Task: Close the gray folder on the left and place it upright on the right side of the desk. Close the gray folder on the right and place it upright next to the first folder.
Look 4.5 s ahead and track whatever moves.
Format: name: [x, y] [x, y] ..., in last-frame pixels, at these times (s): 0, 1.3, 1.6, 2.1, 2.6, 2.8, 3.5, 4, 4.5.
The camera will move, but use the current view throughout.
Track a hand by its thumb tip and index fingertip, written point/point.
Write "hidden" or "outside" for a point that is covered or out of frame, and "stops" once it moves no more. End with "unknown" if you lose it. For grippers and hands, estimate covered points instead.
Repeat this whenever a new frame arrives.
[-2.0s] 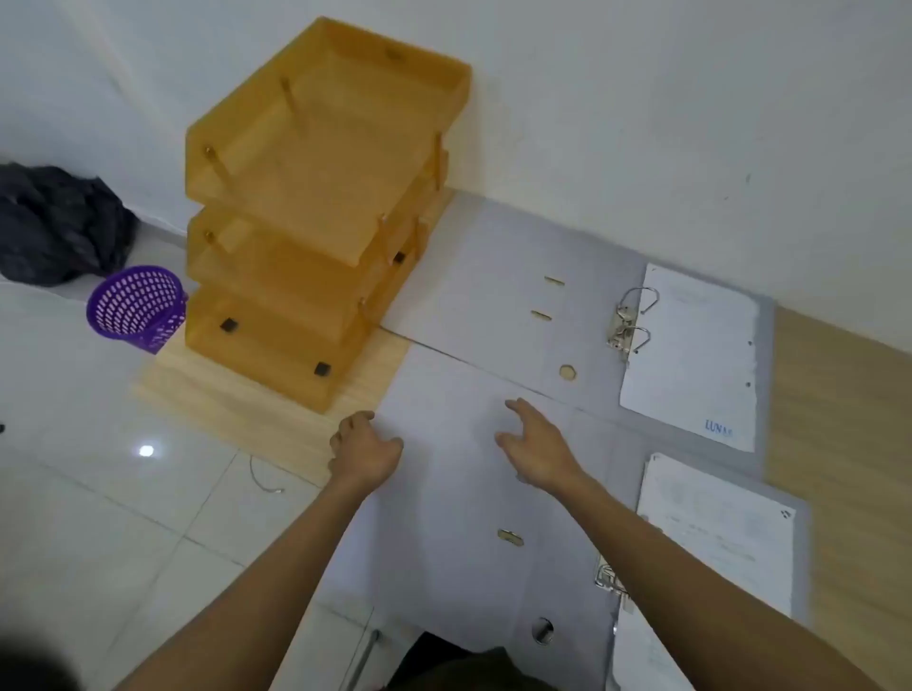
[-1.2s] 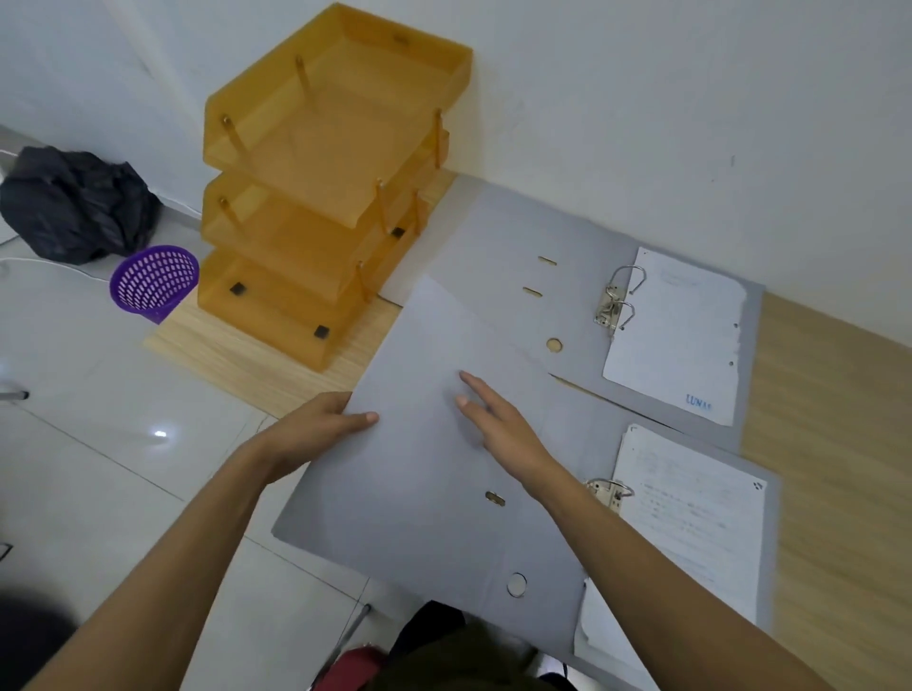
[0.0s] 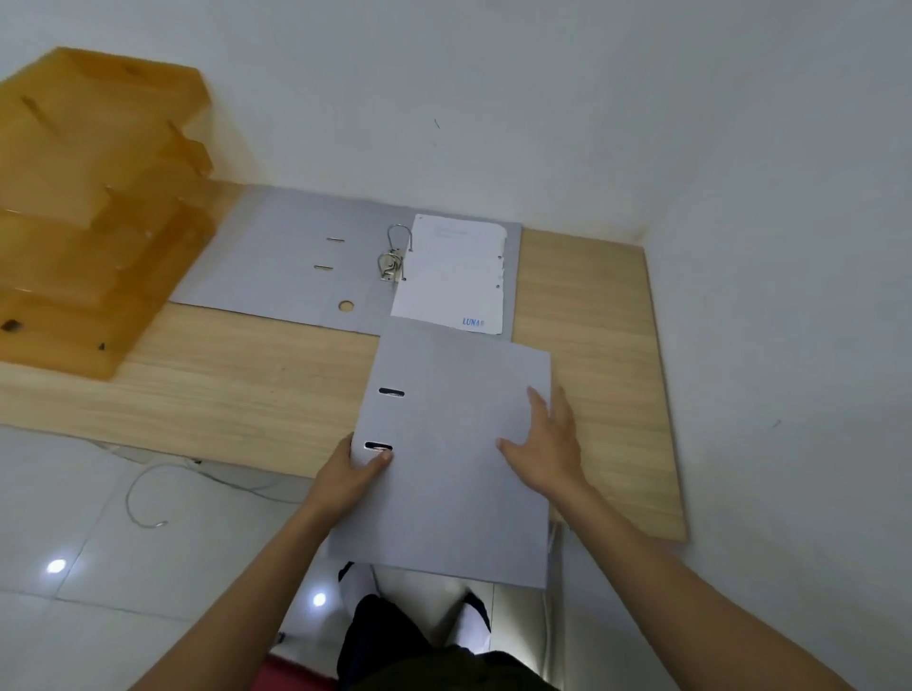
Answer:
gray lever arch folder: [449, 453] [523, 354] [574, 294] [669, 271] [715, 237] [723, 225] stops
left hand: [390, 453]/[373, 440] [526, 358]/[540, 354] [559, 360]/[561, 285] [637, 334]/[634, 263] [680, 296]/[678, 225] [694, 290]/[686, 219] [620, 295]/[620, 266] [405, 312]/[413, 307] [260, 314]/[268, 311]
right hand: [498, 438]/[535, 388] [551, 304]/[552, 301] [559, 312]/[602, 256] [654, 325]/[673, 287] [704, 297]/[725, 286] [706, 305]/[727, 279] [655, 311]/[669, 291] [465, 321]/[461, 310] [331, 283]/[327, 275]

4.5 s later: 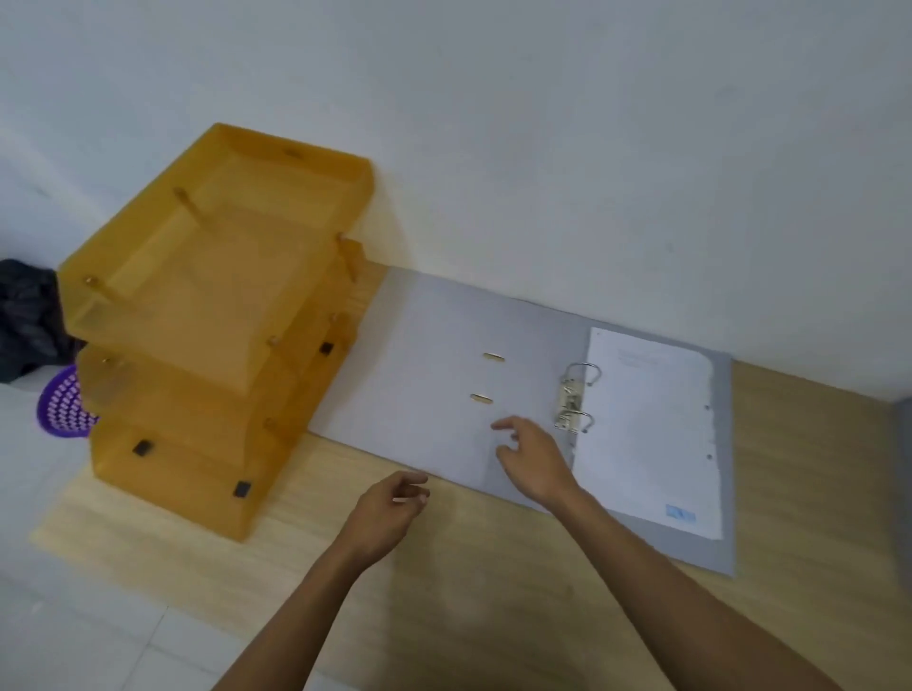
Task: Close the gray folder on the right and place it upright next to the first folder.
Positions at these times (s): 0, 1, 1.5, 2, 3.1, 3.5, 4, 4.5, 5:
gray lever arch folder: [534, 406] [558, 500] [514, 504] [543, 514] [609, 522] [604, 525] [620, 512] [783, 503] outside
left hand: [422, 495]/[427, 481] [364, 512]/[318, 490] [325, 446]/[319, 409] [436, 375]/[465, 362] [587, 547]/[534, 489] [588, 565]/[540, 499] [599, 485]/[615, 498] outside outside
right hand: [505, 451]/[495, 428] [451, 531]/[466, 474] [419, 460]/[435, 442] [436, 379]/[453, 345] [638, 558]/[648, 501] [611, 563]/[643, 511] [655, 509]/[685, 500] outside outside

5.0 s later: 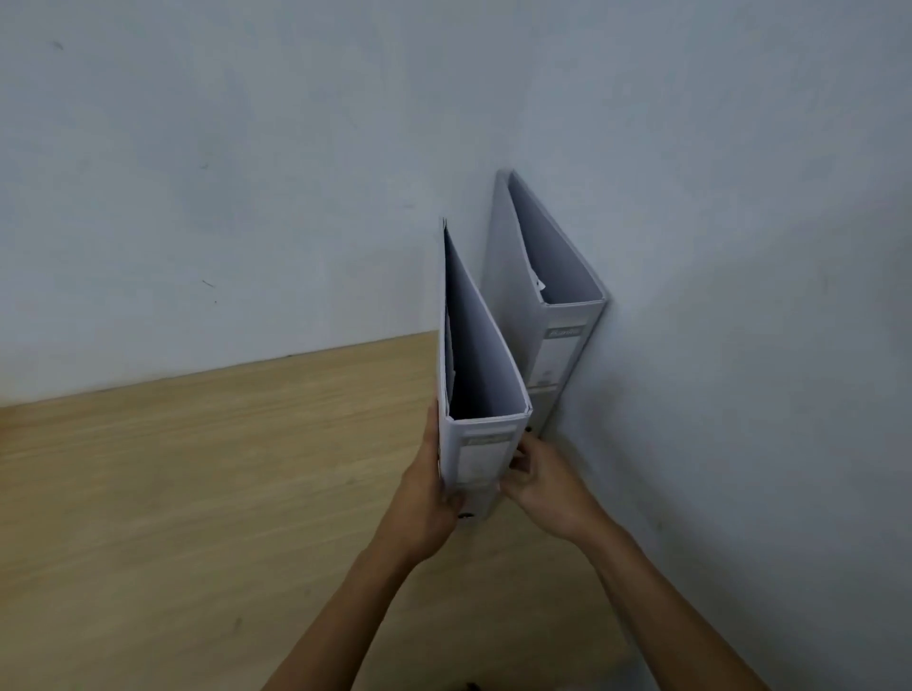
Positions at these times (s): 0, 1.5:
gray lever arch folder: [479, 392] [490, 324]
left hand: [464, 483]/[443, 410] [476, 408]/[461, 339]
right hand: [480, 476]/[472, 424] [505, 392]/[507, 403]

